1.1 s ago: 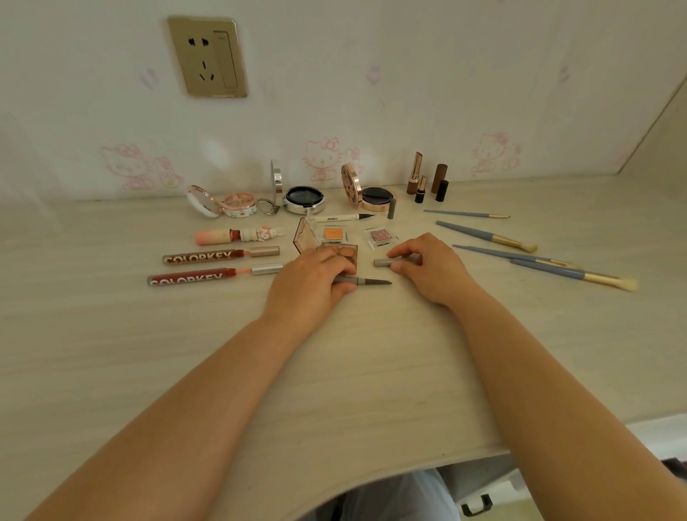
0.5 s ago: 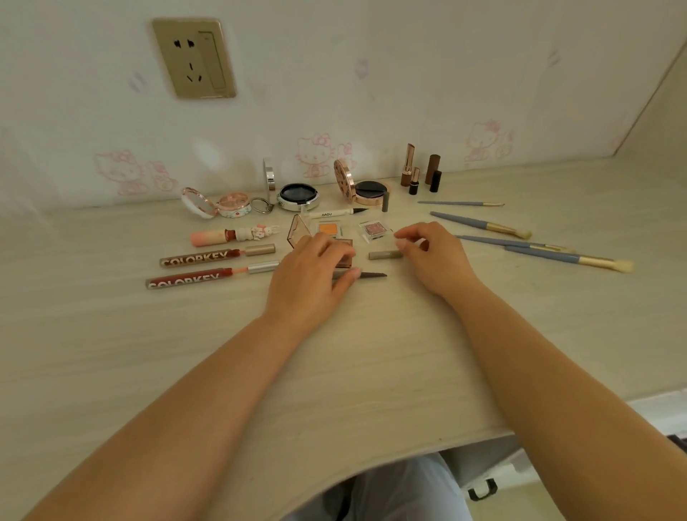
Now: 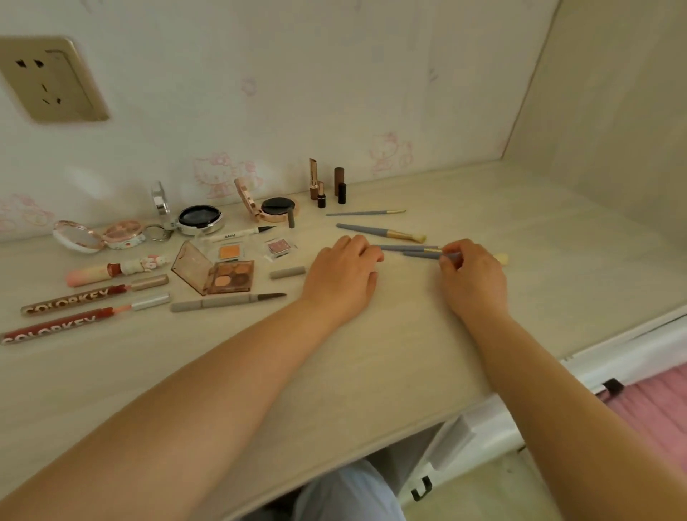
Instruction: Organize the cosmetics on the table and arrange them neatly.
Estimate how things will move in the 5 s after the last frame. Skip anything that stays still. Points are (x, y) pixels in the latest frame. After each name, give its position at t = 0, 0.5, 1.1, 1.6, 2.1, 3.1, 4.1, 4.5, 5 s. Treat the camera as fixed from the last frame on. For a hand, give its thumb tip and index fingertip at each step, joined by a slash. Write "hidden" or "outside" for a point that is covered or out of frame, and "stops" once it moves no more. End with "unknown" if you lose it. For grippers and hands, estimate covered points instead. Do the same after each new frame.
small thin blue makeup brush: (366, 213) (366, 213) (378, 226) (390, 240) (390, 240) (390, 240) (389, 236) (384, 251) (384, 251)
thick blue makeup brush with angled bristles: (381, 232) (390, 234) (391, 237) (361, 242) (354, 242) (352, 243) (338, 241) (337, 234) (332, 226)
long slim blue makeup brush: (408, 248) (415, 241) (405, 243) (378, 277) (372, 273) (373, 269) (377, 260) (370, 270) (356, 256)
large blue makeup brush with gold ferrule: (454, 257) (444, 247) (433, 238) (402, 251) (415, 250) (415, 252) (414, 226) (401, 227) (406, 229)
left hand: (375, 264)/(380, 248) (397, 232)/(383, 224) (388, 235)/(389, 231) (359, 240)/(358, 238) (345, 251)/(359, 234) (390, 258)/(367, 244) (412, 255)/(400, 228) (390, 262)/(369, 236) (385, 253)/(371, 227)
right hand: (443, 255)/(441, 250) (426, 245)/(435, 240) (421, 231)/(433, 233) (391, 246)/(397, 236) (407, 243)/(406, 239) (401, 247)/(408, 241) (395, 222)/(404, 224) (382, 227)/(391, 229) (398, 223)/(400, 230)

